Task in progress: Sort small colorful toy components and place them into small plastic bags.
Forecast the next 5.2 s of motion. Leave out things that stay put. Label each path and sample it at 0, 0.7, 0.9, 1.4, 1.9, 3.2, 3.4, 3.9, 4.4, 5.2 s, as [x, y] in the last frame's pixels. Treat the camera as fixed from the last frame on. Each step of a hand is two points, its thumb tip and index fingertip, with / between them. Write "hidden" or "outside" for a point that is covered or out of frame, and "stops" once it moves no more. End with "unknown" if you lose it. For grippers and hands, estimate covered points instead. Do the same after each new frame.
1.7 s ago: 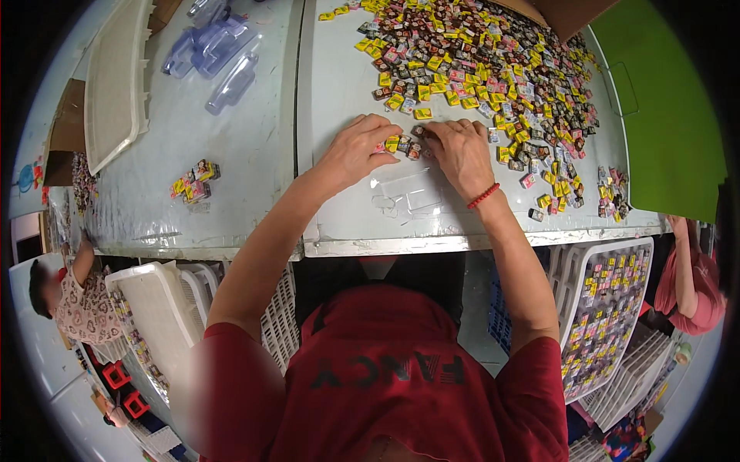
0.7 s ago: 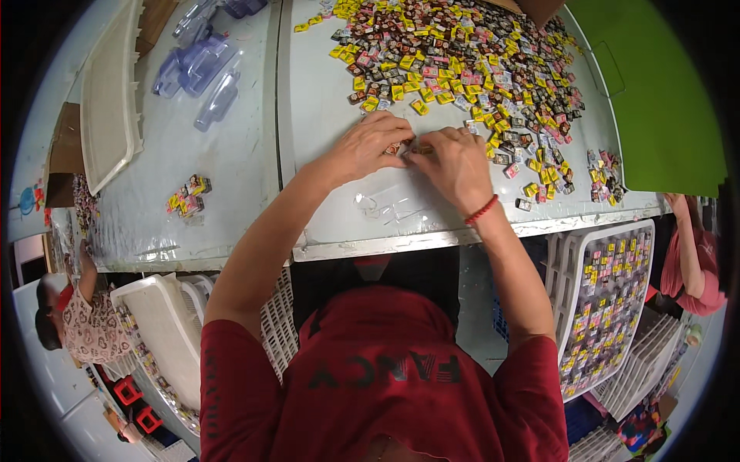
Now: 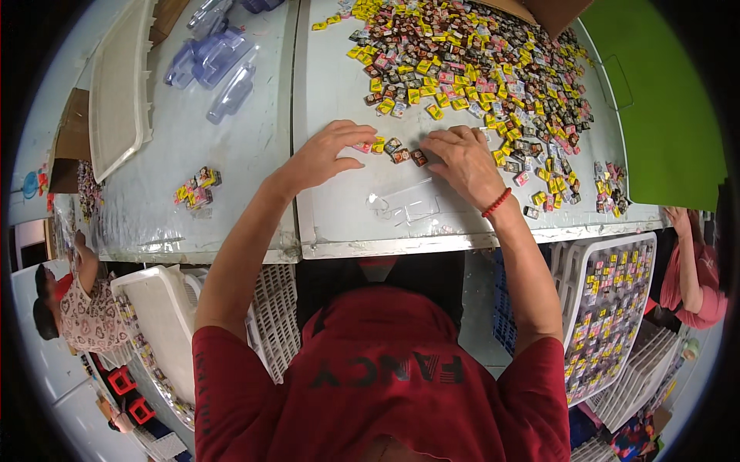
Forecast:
pink toy packet: [363, 147] [363, 151] [363, 153] [363, 156] hidden hidden [388, 151] [393, 153] hidden hidden
yellow toy packet: [378, 144] [387, 148] [379, 155] [376, 153] [379, 158] [400, 149] [401, 151] [403, 149] [416, 149] [421, 153]
brown toy packet: [400, 156] [409, 154] [410, 154] hidden hidden [412, 154] [413, 151] [415, 151] [428, 151] [430, 155]
brown toy packet: [419, 157] [419, 156] [420, 156] hidden hidden [426, 160] [435, 147] stops
pink toy packet: hidden hidden hidden hidden hidden [443, 153] [443, 134] stops
left hand: [360, 165]/[377, 138] [392, 166]/[410, 141] [390, 169]/[400, 138] [370, 173]/[371, 142] [381, 172]/[378, 143] [393, 160]/[400, 139] [396, 168]/[398, 135] [403, 163]/[406, 133] [421, 164]/[427, 133] [423, 166]/[430, 143]
right hand: [433, 167]/[423, 143] [426, 169]/[426, 147] [423, 170]/[428, 143] [397, 161]/[397, 134] [402, 159]/[393, 137] [466, 171]/[462, 149] [460, 170]/[461, 146] [451, 166]/[455, 141] [447, 161]/[446, 139] [445, 164]/[444, 138]

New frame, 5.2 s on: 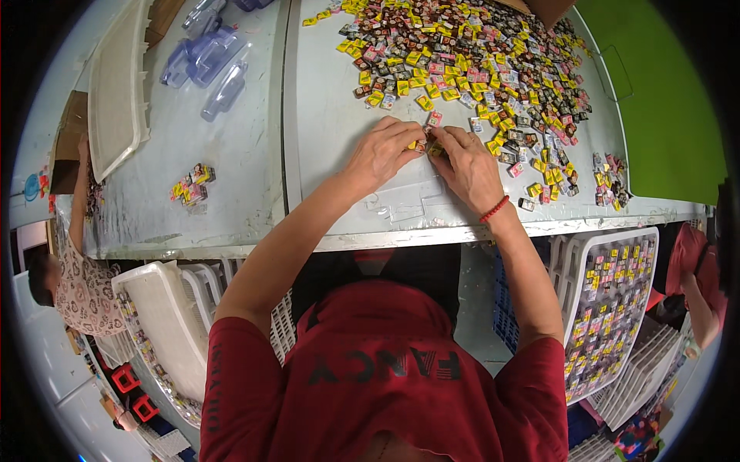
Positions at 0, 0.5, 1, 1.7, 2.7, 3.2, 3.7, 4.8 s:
yellow toy packet: [413, 144] [417, 143] [380, 196] hidden [362, 183] stops
yellow toy packet: [435, 149] [433, 145] [404, 186] [390, 196] [382, 181] hidden hidden hidden
brown toy packet: [421, 146] [415, 141] [408, 135] [408, 135] [395, 130] [405, 178] [409, 177] [399, 175]
brown toy packet: [429, 133] [429, 133] [429, 133] [429, 133] [425, 129] [412, 173] hidden [410, 176]
pink toy packet: [434, 119] [434, 119] [434, 119] [434, 119] [434, 119] [434, 119] [434, 119] [419, 177]
left hand: [415, 157]/[421, 134] [419, 148]/[420, 134] [390, 198]/[386, 184] [386, 239]/[382, 197] [403, 139]/[402, 129] [402, 185]/[402, 176] [404, 192]/[405, 164] [389, 169]/[383, 135]
right hand: [437, 155]/[435, 128] [438, 150]/[435, 131] [412, 191]/[406, 172] [391, 232]/[396, 195] [435, 133]/[436, 121] [419, 179]/[420, 170] [430, 162]/[431, 149] [423, 194]/[422, 175]

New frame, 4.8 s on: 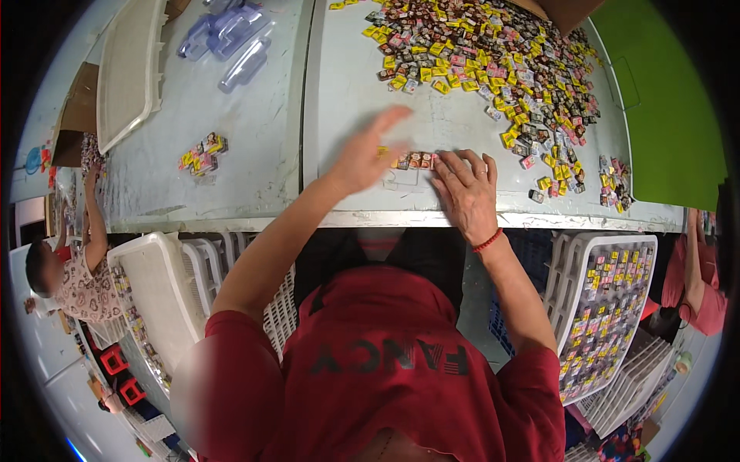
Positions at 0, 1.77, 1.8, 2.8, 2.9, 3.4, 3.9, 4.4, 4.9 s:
white toy packet: hidden [450, 114] [450, 115] [456, 150] [457, 150] [461, 151] [464, 152] [466, 155] hidden
black toy packet: hidden hidden hidden [514, 151] [514, 148] [505, 165] [493, 168] stops
pink toy packet: hidden hidden hidden hidden hidden [520, 164] [514, 168] [509, 172] [503, 170]
left hand: [405, 152]/[401, 119] [434, 124]/[447, 108] [434, 126]/[447, 110] [463, 140]/[462, 127] [466, 148]/[465, 132] [459, 164]/[476, 144] [459, 162]/[474, 145] [466, 168]/[481, 150] [471, 171]/[480, 158]
right hand: [435, 180]/[436, 162] [519, 146]/[524, 127] [520, 148]/[525, 130] [522, 156]/[527, 144] [521, 156]/[526, 144] [511, 179]/[522, 166] [498, 178]/[505, 166] [511, 183]/[520, 171] [503, 176]/[512, 166]

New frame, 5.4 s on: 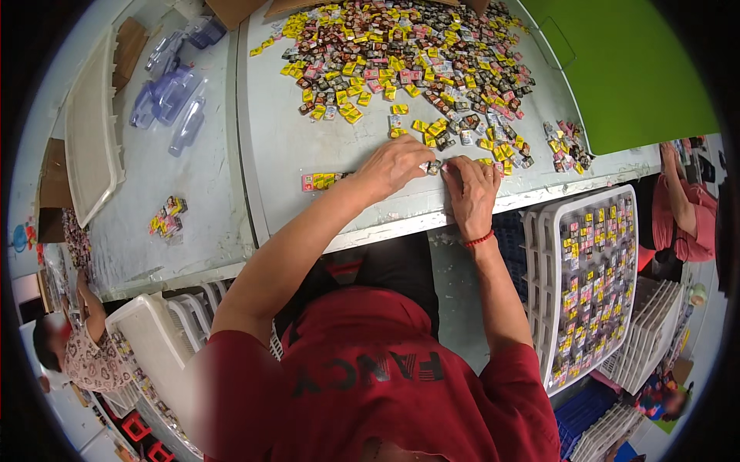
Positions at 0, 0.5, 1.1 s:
black toy packet: [435, 166] [392, 179] [333, 199]
pink toy packet: [445, 167] [442, 170] [351, 197]
left hand: [420, 177]/[429, 159] [431, 168]/[435, 153] [331, 205]/[331, 192]
right hand: [448, 172]/[454, 161] [445, 175]/[452, 156] [357, 199]/[354, 189]

